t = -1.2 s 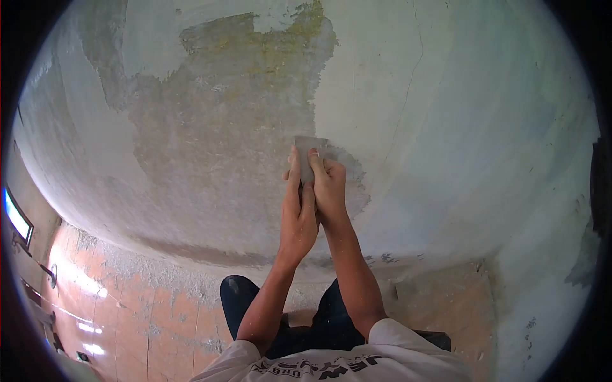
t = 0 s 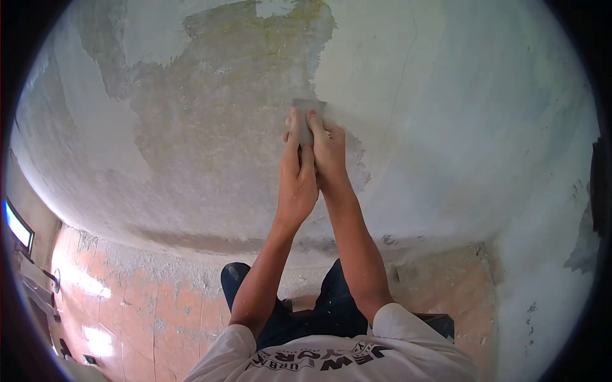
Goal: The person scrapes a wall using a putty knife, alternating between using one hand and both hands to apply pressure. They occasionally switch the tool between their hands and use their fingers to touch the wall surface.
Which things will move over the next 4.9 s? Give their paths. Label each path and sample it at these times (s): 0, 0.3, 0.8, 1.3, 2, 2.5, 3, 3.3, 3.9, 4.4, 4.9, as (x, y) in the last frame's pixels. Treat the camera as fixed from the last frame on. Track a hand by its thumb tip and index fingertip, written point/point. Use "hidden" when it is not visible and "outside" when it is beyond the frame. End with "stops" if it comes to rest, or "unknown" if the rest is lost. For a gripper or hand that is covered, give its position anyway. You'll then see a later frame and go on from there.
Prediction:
metal putty knife: (306, 118) (304, 123) (305, 95) (309, 83) (319, 49) (325, 60) (325, 122) (324, 139) (328, 123) (325, 110) (323, 104)
left hand: (305, 135)/(295, 104) (301, 146)/(292, 115) (303, 122)/(295, 95) (308, 103)/(298, 69) (319, 59)/(310, 29) (326, 67)/(317, 41) (326, 146)/(315, 115) (323, 162)/(313, 132) (326, 150)/(317, 117) (320, 140)/(314, 107) (318, 135)/(318, 104)
right hand: (315, 106)/(296, 118) (308, 113)/(290, 126) (312, 88)/(295, 100) (317, 77)/(296, 85) (327, 38)/(306, 45) (334, 43)/(319, 63) (330, 111)/(318, 121) (329, 127)/(313, 138) (334, 114)/(316, 123) (330, 100)/(314, 114) (328, 98)/(313, 111)

